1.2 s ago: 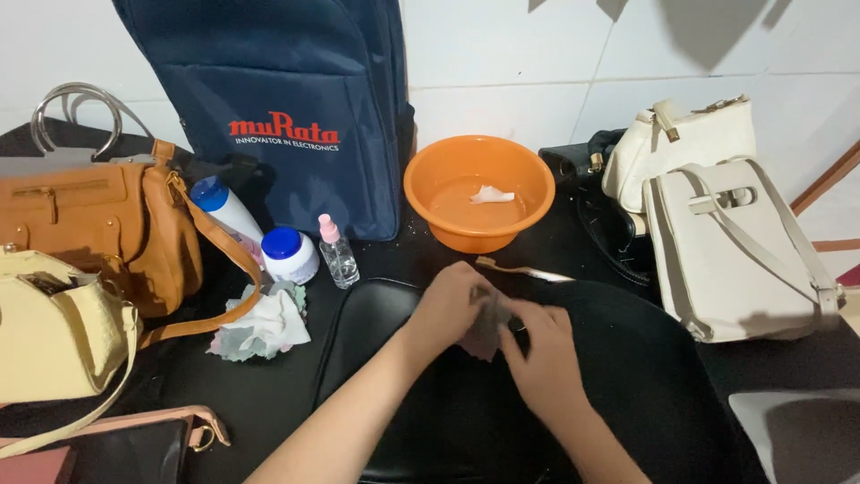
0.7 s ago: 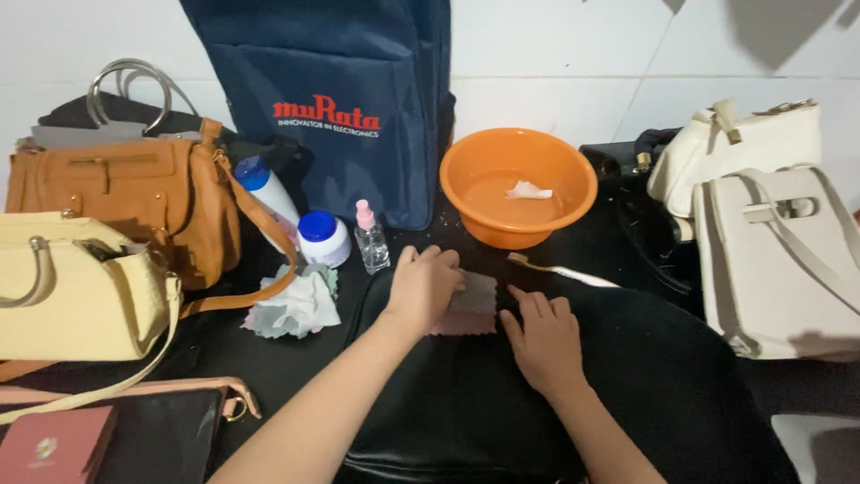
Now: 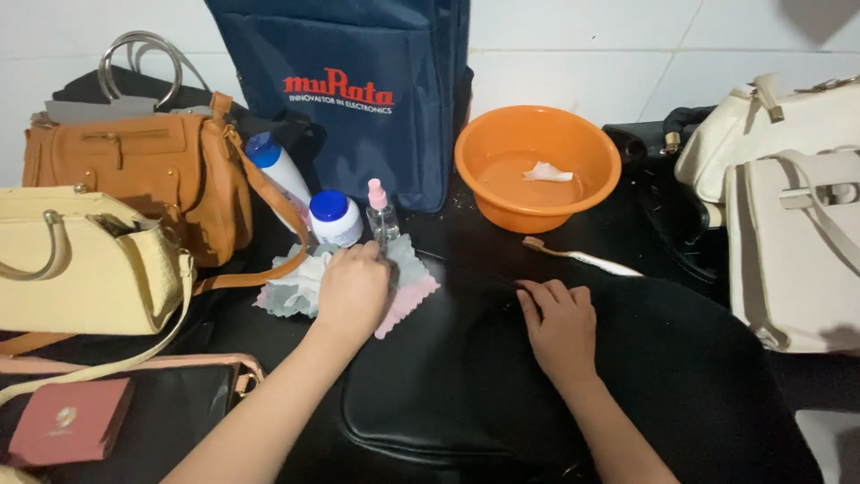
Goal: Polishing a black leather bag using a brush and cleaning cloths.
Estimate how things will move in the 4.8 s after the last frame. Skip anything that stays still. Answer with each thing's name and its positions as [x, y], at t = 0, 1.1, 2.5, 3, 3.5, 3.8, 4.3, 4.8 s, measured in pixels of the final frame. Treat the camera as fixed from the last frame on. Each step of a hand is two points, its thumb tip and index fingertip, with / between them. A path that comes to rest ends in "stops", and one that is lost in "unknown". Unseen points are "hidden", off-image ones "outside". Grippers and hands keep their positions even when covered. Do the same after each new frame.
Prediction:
grey and pink cleaning cloths: [400, 285] [514, 465] [274, 381] [229, 363] [270, 352] [268, 359] stops
black leather bag: [551, 374] [553, 383] [527, 375] [527, 375] [527, 375] [527, 375] [543, 383] [511, 427]
left hand: [383, 271]/[383, 267] [493, 450]/[490, 463] [253, 377]/[256, 374] [201, 364]/[203, 361] [259, 339]/[256, 295] [312, 330]/[317, 302] [381, 406]/[400, 379] [385, 413]/[374, 326]

